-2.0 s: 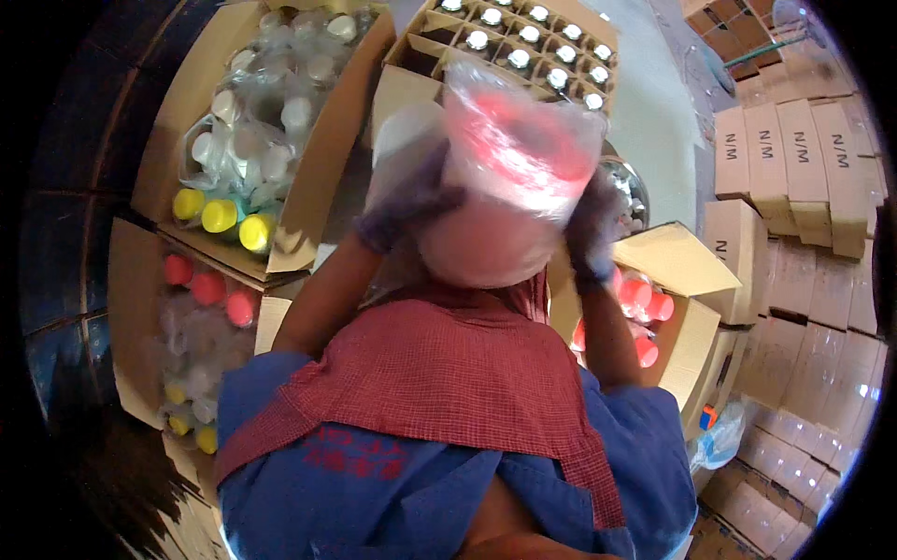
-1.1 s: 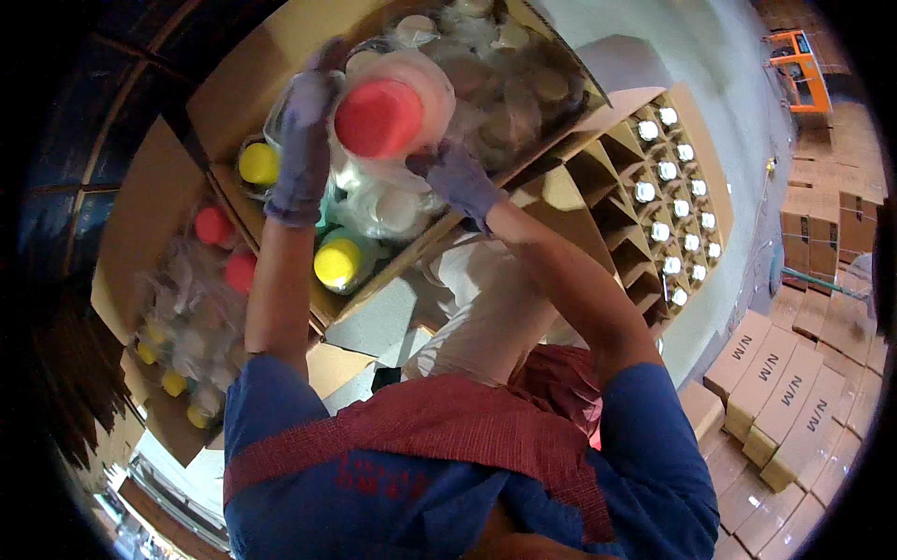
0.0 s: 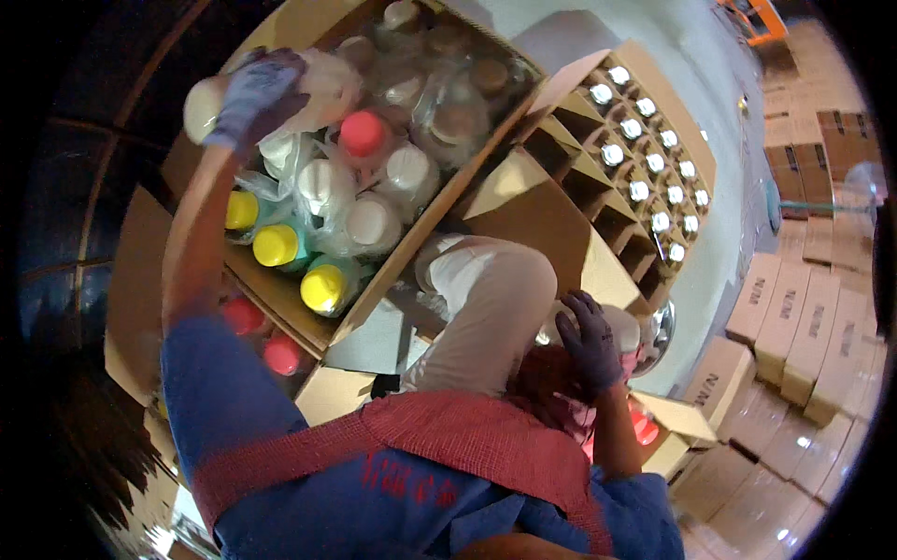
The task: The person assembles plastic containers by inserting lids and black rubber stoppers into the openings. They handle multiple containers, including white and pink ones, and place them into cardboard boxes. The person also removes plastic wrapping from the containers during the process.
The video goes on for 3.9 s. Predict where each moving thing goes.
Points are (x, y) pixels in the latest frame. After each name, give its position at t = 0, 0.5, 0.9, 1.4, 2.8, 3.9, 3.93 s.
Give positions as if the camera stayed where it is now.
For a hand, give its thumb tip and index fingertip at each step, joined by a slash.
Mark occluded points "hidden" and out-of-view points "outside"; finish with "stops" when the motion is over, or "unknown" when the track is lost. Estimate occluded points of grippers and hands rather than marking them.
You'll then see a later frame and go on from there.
beige thermos: (287, 95) (600, 433) (576, 406) (556, 378) (544, 373) (538, 366) (538, 366)
clear plastic bag: (315, 92) (657, 395) (710, 203) hidden hidden hidden hidden
beige base lid with black stopper: hidden hidden (650, 410) (650, 378) (648, 208) stops
silver glass thermos liner: (611, 155) (611, 155) (611, 155) (611, 155) (610, 151) (632, 359) (631, 363)
left hand: (294, 99)/(297, 70) (591, 368)/(605, 329) (690, 182)/(670, 148) (652, 346)/(648, 316) (603, 161)/(613, 134) (628, 373)/(644, 331) (627, 380)/(642, 338)
right hand: (565, 319)/(570, 300) (645, 474)/(686, 443) (675, 415)/(664, 383) (656, 384)/(646, 370) (659, 230)/(650, 232) (636, 403)/(674, 366) (635, 404)/(673, 366)

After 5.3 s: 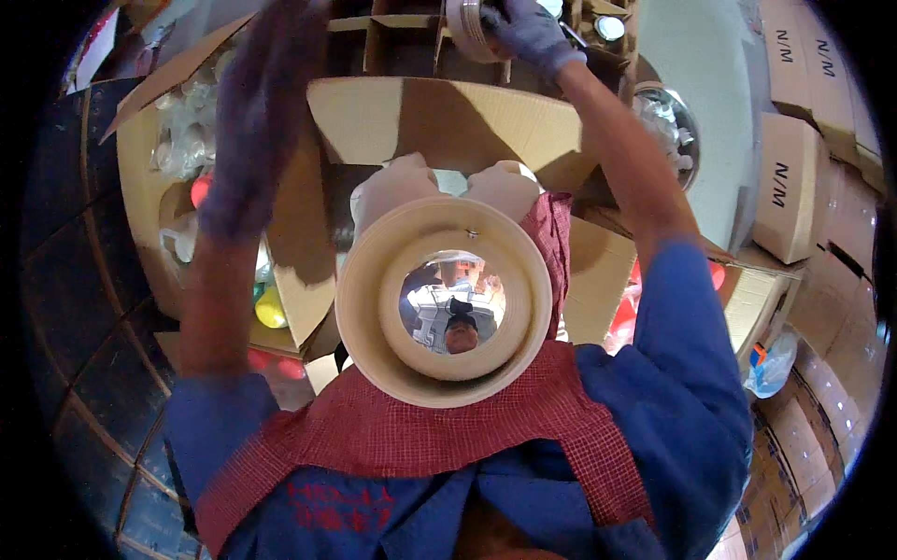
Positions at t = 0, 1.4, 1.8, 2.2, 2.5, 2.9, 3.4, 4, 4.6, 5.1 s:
beige thermos: (443, 304) (443, 304) (462, 328) (453, 322) (443, 322) (464, 339) (449, 337) (461, 347) (465, 351) (446, 359)
beige base lid with black stopper: (474, 25) (604, 429) (471, 339) (452, 328) (420, 329) (480, 335) (456, 330) (486, 332) (505, 317) (437, 318)
left hand: (359, 76)/(353, 2) (454, 440)/(509, 461) (433, 417)/(484, 360) (406, 401)/(416, 314) (378, 251)/(417, 215) (459, 379)/(467, 359) (450, 373)/(463, 364) (410, 362)/(427, 349) (464, 388)/(486, 353) (401, 397)/(404, 364)
right hand: (488, 6)/outside (657, 374)/(567, 282) (539, 267)/(500, 227) (595, 244)/(522, 206) (482, 412)/(477, 366) (615, 254)/(487, 216) (722, 278)/(608, 217) (648, 259)/(518, 191) (616, 207)/(489, 198) (621, 312)/(518, 267)

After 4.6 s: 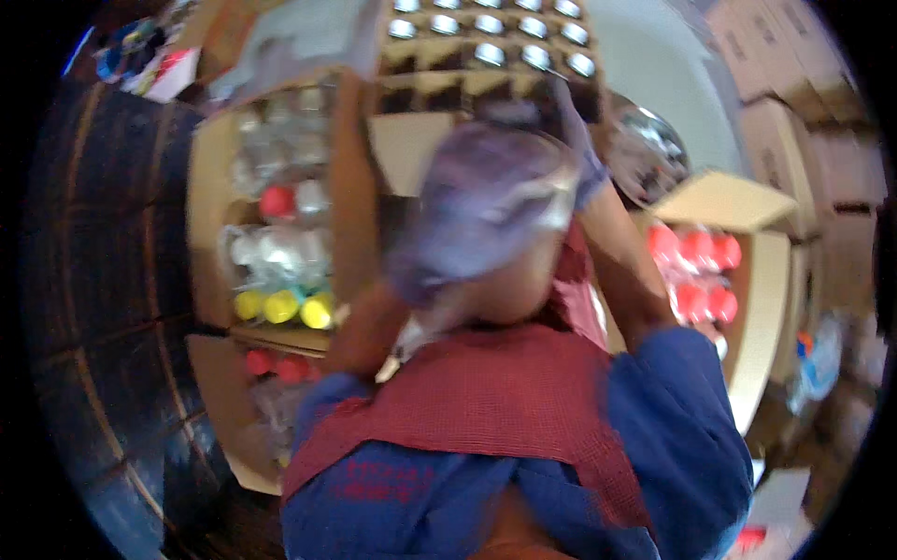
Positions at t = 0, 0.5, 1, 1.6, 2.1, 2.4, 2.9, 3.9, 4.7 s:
beige thermos: (505, 259) (479, 250) (499, 259) (484, 262) (506, 258) (489, 272) (537, 267) (509, 273) (509, 273)
clear plastic bag: hidden hidden hidden hidden hidden hidden hidden (459, 35) (495, 110)
beige base lid with black stopper: (526, 168) (478, 172) (515, 167) (479, 179) (528, 178) (531, 204) (633, 219) (521, 213) (521, 213)
left hand: (501, 178)/(513, 160) (454, 186)/(457, 165) (519, 197)/(528, 166) (454, 198)/(471, 174) (515, 210)/(526, 175) (503, 239)/(502, 206) (459, 273)/(453, 224) (445, 48)/(442, 51) (420, 223)/(413, 209)
right hand: (567, 83)/(501, 101) (590, 119)/(526, 137) (575, 90)/(505, 121) (560, 124)/(502, 140) (576, 97)/(507, 121) (594, 126)/(522, 145) (643, 154)/(620, 180) (536, 58)/(535, 66) (622, 190)/(600, 185)

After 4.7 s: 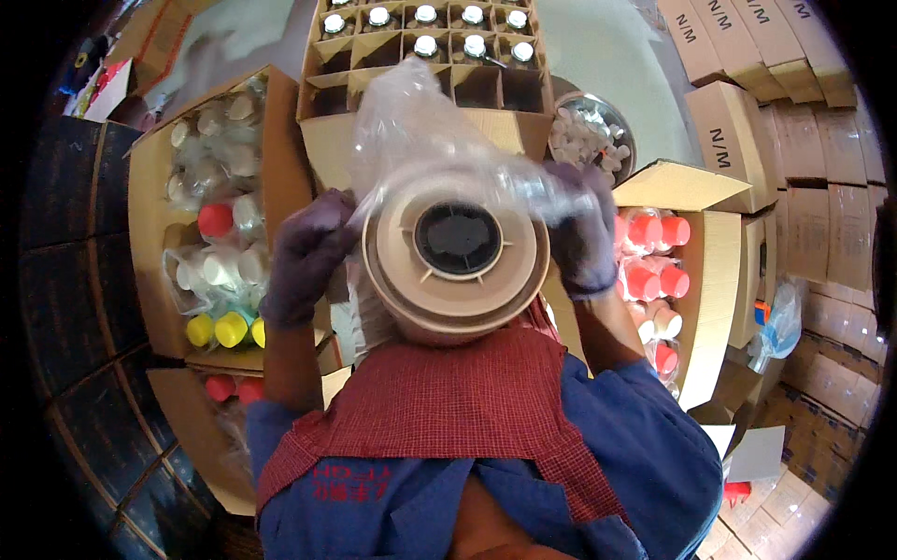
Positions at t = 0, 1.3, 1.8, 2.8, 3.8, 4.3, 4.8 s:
beige thermos: (451, 301) (618, 283) (663, 299) (700, 334) (690, 417) (668, 369) (679, 362)
clear plastic bag: (428, 140) (664, 336) (669, 323) (701, 352) (689, 420) (669, 375) (681, 359)
pink thermos with red cap: (663, 358) (663, 358) (663, 358) (669, 402) (672, 364) (524, 341) (453, 266)
clear plastic bag: hidden (658, 366) (658, 366) (676, 405) (676, 363) (531, 307) (464, 211)
red base lid with black stopper: hidden hidden hidden (669, 364) (715, 303) (545, 285) (471, 191)
left hand: (358, 250)/(350, 234) (570, 221)/(581, 213) (606, 309)/(615, 282) (644, 315)/(643, 308) (630, 318)/(652, 278) (523, 267)/(530, 227) (449, 140)/(458, 119)
right hand: (570, 205)/(547, 198) (563, 316)/(590, 300) (595, 325)/(603, 310) (686, 414)/(689, 416) (676, 394)/(676, 375) (661, 326)/(681, 327) (701, 376)/(716, 378)

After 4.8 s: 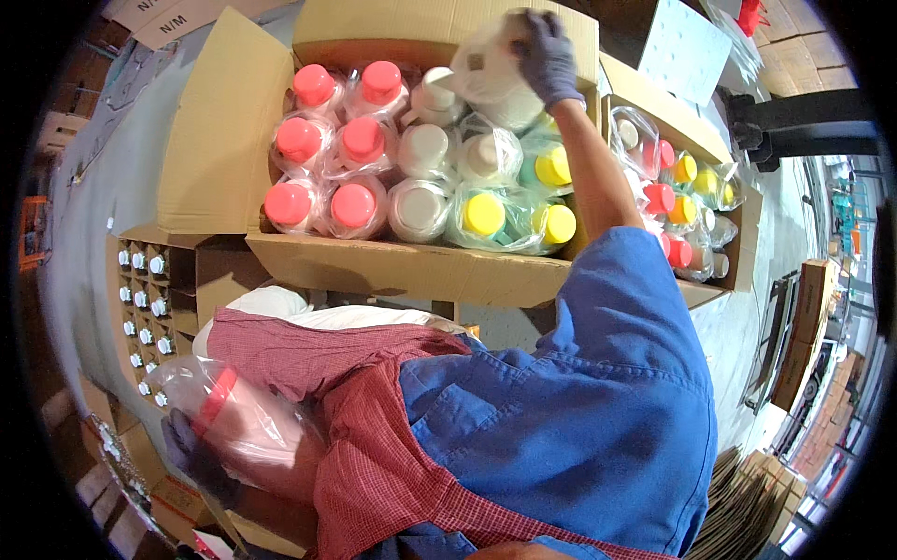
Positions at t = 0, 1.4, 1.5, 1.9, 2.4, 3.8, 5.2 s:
pink thermos with red cap: (259, 431) (249, 441) (249, 443) (259, 430) (222, 426) (202, 415) (272, 420)
clear plastic bag: (224, 413) (154, 440) outside (285, 474) hidden hidden (289, 470)
red base lid with black stopper: (214, 400) (184, 420) (188, 426) (202, 424) (180, 424) (153, 411) (169, 287)
silver glass thermos liner: (160, 307) (160, 307) (160, 307) (160, 307) (160, 307) (160, 307) (195, 426)
left hand: (183, 419)/(171, 410) (161, 444)/(146, 435) (161, 454)/(144, 446) (261, 488)/(242, 475) (162, 449)/(139, 431) (129, 420)/(120, 405) (205, 439)/(179, 411)
right hand: (524, 48)/(533, 22) (146, 379)/(132, 367) (168, 413)/(157, 404) (182, 427)/(191, 423) (153, 397)/(146, 385) (113, 374)/(136, 387) (207, 441)/(166, 405)

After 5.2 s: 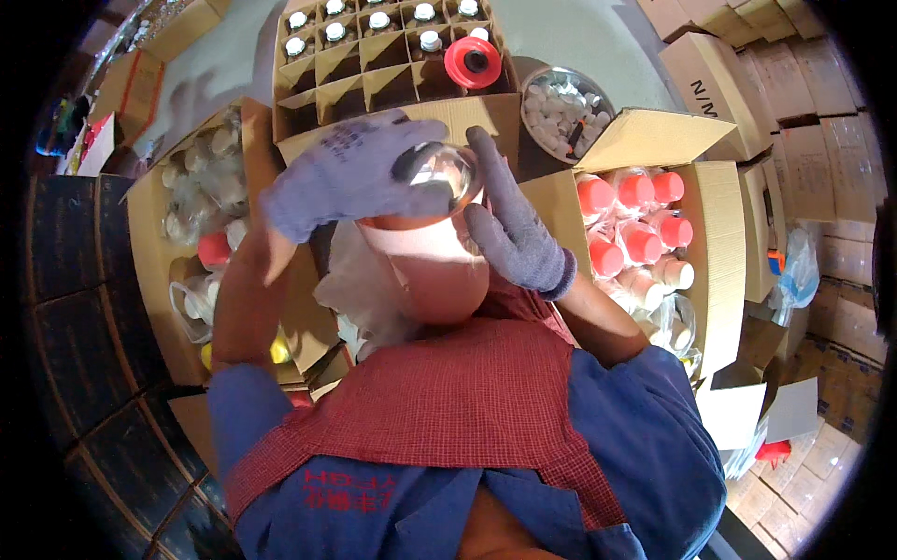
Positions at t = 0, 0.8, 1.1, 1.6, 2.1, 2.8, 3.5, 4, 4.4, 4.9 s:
pink thermos with red cap: (432, 259) (445, 227) (441, 246) (442, 255) (442, 255) (456, 269) (438, 256) (426, 249) (444, 243) (448, 241)
red base lid with black stopper: (474, 63) (474, 63) (464, 68) (491, 33) (478, 48) (449, 167) (425, 169) (411, 153) (422, 152) (429, 150)
silver glass thermos liner: (437, 175) (437, 139) (430, 135) (414, 165) hidden hidden hidden hidden hidden hidden
left hand: (440, 202)/(444, 143) (418, 188)/(438, 124) (416, 171)/(427, 121) (391, 56)/(395, 3) (491, 142)/(500, 46) (437, 205)/(451, 143) (422, 214)/(432, 146) (349, 172)/(345, 110) (409, 179)/(394, 86) (402, 177)/(406, 125)
right hand: (462, 219)/(481, 138) (515, 67)/(497, 71) (472, 71)/(478, 61) (514, 4)/(483, 5) (431, 52)/(403, 63) (479, 102)/(435, 115) (459, 86)/(409, 113) (539, 68)/(475, 81) (483, 78)/(443, 87) (525, 73)/(455, 88)

